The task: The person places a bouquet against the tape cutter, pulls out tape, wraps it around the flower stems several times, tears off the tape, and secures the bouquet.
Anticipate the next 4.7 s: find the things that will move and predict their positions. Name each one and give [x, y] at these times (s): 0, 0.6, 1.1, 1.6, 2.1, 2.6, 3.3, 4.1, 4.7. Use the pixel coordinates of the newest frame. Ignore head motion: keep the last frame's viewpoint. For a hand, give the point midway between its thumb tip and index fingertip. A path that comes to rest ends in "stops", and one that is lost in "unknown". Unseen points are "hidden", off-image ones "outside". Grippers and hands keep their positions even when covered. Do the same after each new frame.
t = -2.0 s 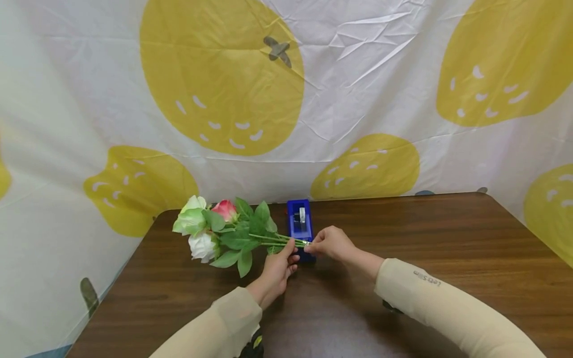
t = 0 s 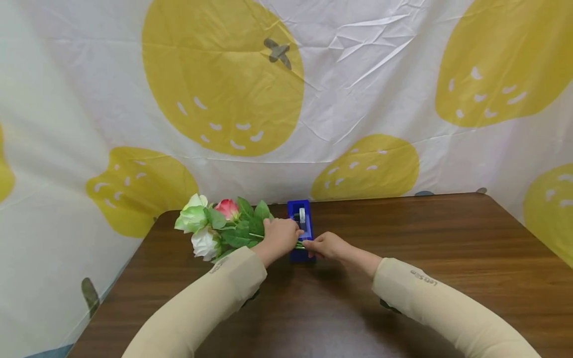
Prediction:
bouquet of artificial roses: [240, 233] [237, 230] [237, 231] [230, 242] [223, 253] [226, 255] [234, 257] [229, 232] [232, 220]
left hand: [296, 230] [297, 234] [295, 233] [295, 232] [297, 233] [299, 234] [302, 231] [303, 251] [300, 235]

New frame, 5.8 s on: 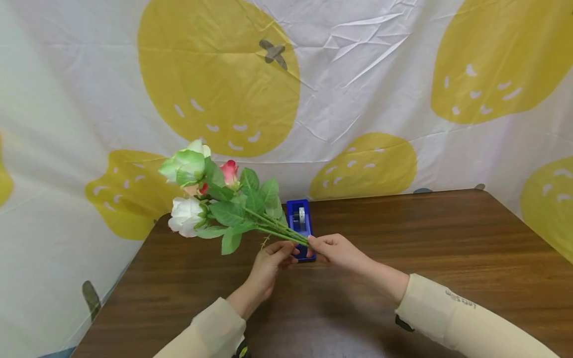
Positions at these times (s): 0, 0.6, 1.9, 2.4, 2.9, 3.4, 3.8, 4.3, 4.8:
bouquet of artificial roses: [240, 209] [246, 205] [242, 217] [250, 211] [249, 214] [245, 222] [238, 232] [235, 237] [233, 243]
left hand: [290, 239] [291, 240] [292, 239] [295, 239] [294, 245] [295, 246] [293, 248] [290, 250] [287, 256]
right hand: [303, 242] [306, 239] [297, 236] [299, 237] [302, 238] [299, 245] [295, 248] [294, 251] [291, 255]

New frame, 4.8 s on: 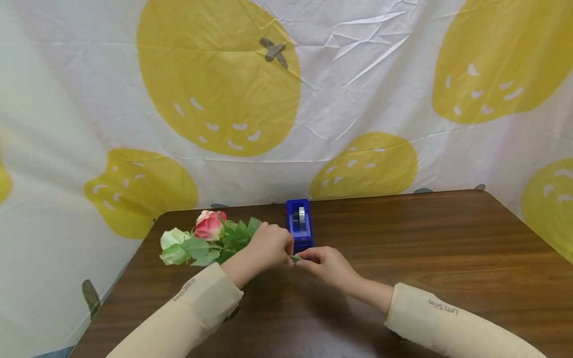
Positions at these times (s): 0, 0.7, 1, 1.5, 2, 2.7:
bouquet of artificial roses: [233, 243] [230, 242] [232, 238] [236, 240] [241, 230] [278, 225]
left hand: [287, 256] [284, 256] [286, 250] [288, 253] [285, 238] [224, 218]
right hand: [291, 255] [293, 259] [293, 260] [296, 265] [302, 262] [327, 256]

